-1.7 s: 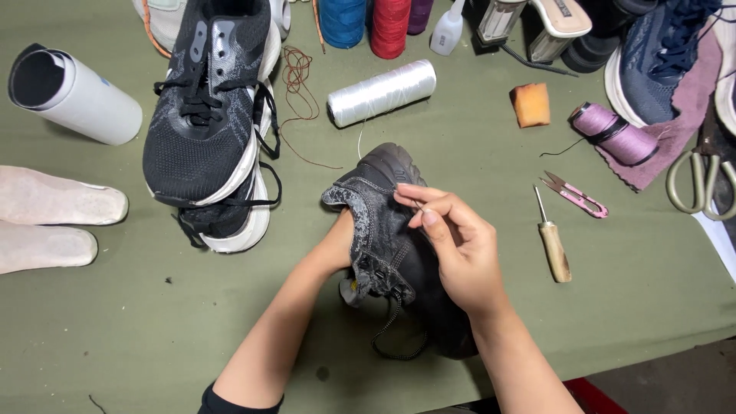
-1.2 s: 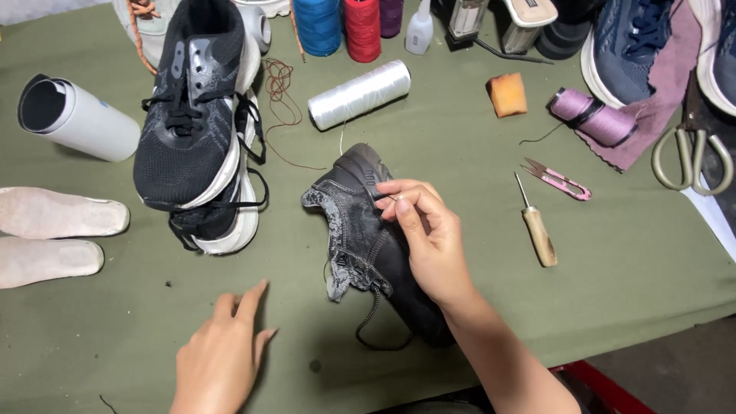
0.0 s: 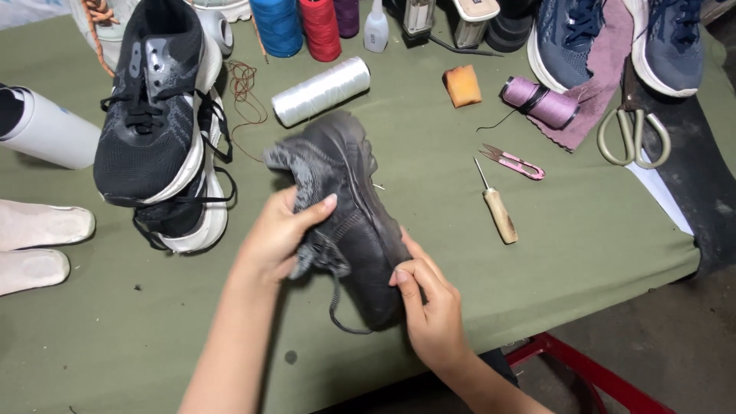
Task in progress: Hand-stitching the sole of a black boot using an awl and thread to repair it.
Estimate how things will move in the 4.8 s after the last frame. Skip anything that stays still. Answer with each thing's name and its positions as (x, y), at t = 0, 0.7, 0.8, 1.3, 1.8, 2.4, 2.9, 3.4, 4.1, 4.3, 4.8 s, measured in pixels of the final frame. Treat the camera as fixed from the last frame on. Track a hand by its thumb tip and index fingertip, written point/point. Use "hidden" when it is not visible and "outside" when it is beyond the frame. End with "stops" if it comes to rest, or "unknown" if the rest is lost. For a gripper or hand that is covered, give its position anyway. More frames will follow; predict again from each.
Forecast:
black leather boot: (343, 219) (373, 215) (376, 213) (373, 206) (371, 206) stops
wooden-handled awl: (497, 205) (497, 205) (497, 205) (497, 205) (492, 207) (440, 219) stops
left hand: (335, 203)/(337, 198) (387, 205)/(387, 199) (389, 200)/(388, 198) (387, 195)/(386, 193) (394, 202)/(397, 186) (390, 189)/(389, 186) stops
right hand: (407, 270)/(395, 292) (347, 287)/(344, 303) (345, 286)/(341, 298) (461, 235)/(456, 237) (498, 220)/(497, 207) (452, 241)/(438, 218) stops

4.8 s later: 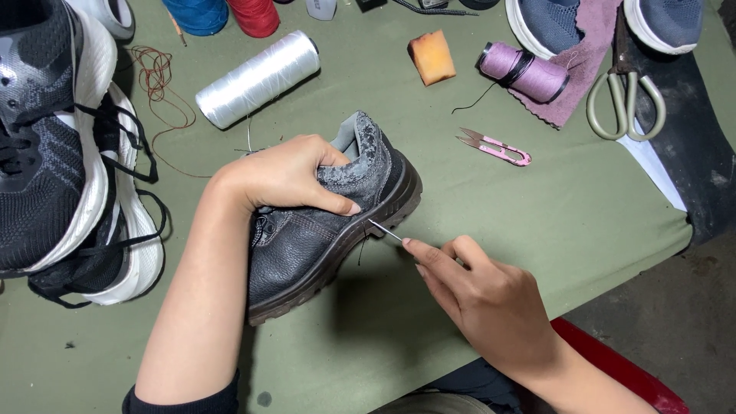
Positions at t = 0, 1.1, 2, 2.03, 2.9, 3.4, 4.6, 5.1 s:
black leather boot: (330, 224) (331, 228) (325, 232) (326, 232) (324, 228) (323, 220) (345, 246) (340, 241)
wooden-handled awl: (412, 245) (406, 242) (383, 240) (384, 239) (378, 243) (391, 240) (423, 260) (424, 261)
left hand: (354, 211)/(349, 206) (360, 211)/(316, 194) (369, 215)/(322, 182) (368, 214)/(322, 181) (364, 208)/(317, 177) (351, 192)/(343, 187) (384, 239)/(370, 246) (370, 228)/(353, 235)
right hand: (428, 264)/(410, 243) (454, 259)/(402, 240) (391, 242)/(374, 234) (393, 243)/(376, 233) (409, 248)/(370, 227) (402, 247)/(375, 219) (424, 271)/(408, 248) (420, 267)/(402, 243)

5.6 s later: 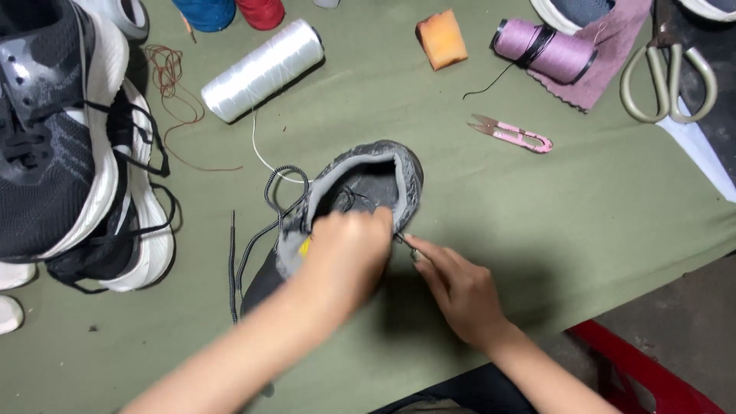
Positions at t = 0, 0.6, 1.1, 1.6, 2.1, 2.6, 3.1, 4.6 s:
black leather boot: (336, 228) (337, 254) (350, 278) (350, 279) (357, 318) (352, 312) (346, 299) (326, 263)
left hand: (355, 246)/(370, 236) (383, 291)/(373, 264) (420, 355)/(387, 328) (399, 351)/(380, 319) (372, 389)/(386, 399) (371, 363)/(399, 324) (378, 330)/(404, 293) (370, 227)/(374, 232)
right hand: (422, 266)/(410, 241) (432, 271)/(425, 262) (446, 287)/(431, 264) (429, 296)/(441, 223) (413, 318)/(411, 245) (417, 316)/(400, 251) (413, 303)/(390, 249) (392, 245)/(383, 222)

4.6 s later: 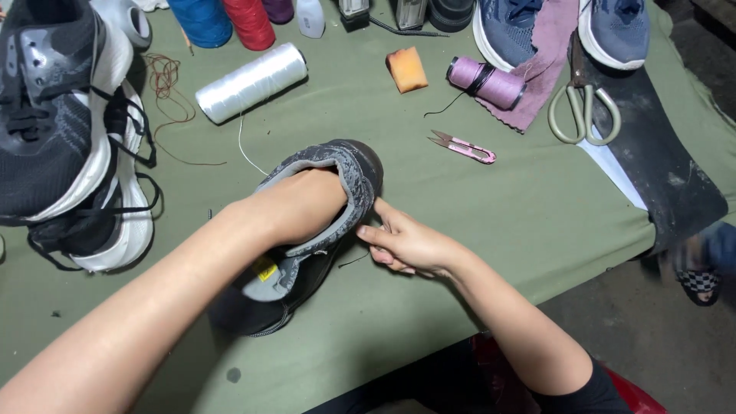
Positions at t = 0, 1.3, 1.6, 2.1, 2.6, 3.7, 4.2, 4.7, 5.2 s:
black leather boot: (301, 236) (294, 234) (307, 226) (283, 177) (263, 163) stops
wooden-handled awl: hidden (383, 250) (385, 256) (347, 221) (347, 226) (338, 209) stops
black stitching thread: (353, 260) (353, 260) hidden hidden hidden hidden (330, 201) stops
left hand: (341, 203)/(345, 213) (351, 200)/(325, 226) (363, 226)/(355, 230) (318, 172)/(316, 181) (326, 167)/(311, 155) (334, 167)/(301, 159) (335, 170)/(302, 156) stops
right hand: (361, 229)/(354, 213) (383, 254)/(369, 237) (382, 260)/(371, 232) (342, 216)/(338, 190) (338, 202)/(325, 196) (337, 207)/(331, 214) (341, 212)/(339, 222) (339, 209)/(332, 222) (340, 209)/(332, 222)

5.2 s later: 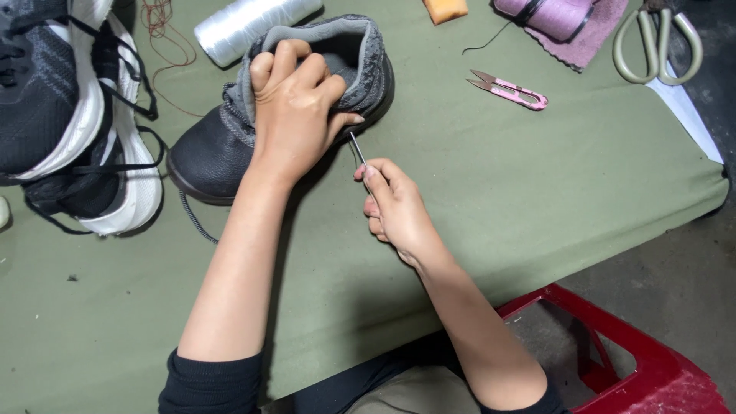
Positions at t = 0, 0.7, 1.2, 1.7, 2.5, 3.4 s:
black leather boot: (282, 110) (296, 111) (284, 112) (283, 115) (279, 104) (290, 131)
wooden-handled awl: (368, 173) (379, 169) (373, 170) (372, 172) (464, 138) (470, 140)
black stitching thread: (355, 159) (352, 162) (352, 166) (357, 168) (366, 171) (381, 194)
left hand: (362, 123)/(327, 99) (360, 123)/(342, 98) (364, 124)/(337, 94) (363, 127)/(337, 94) (362, 104)/(333, 82) (364, 171)/(361, 162)
right hand: (370, 168)/(360, 182) (367, 170)/(365, 173) (364, 170)/(370, 181) (362, 173)/(369, 183) (425, 137)/(423, 124) (370, 159)/(367, 159)

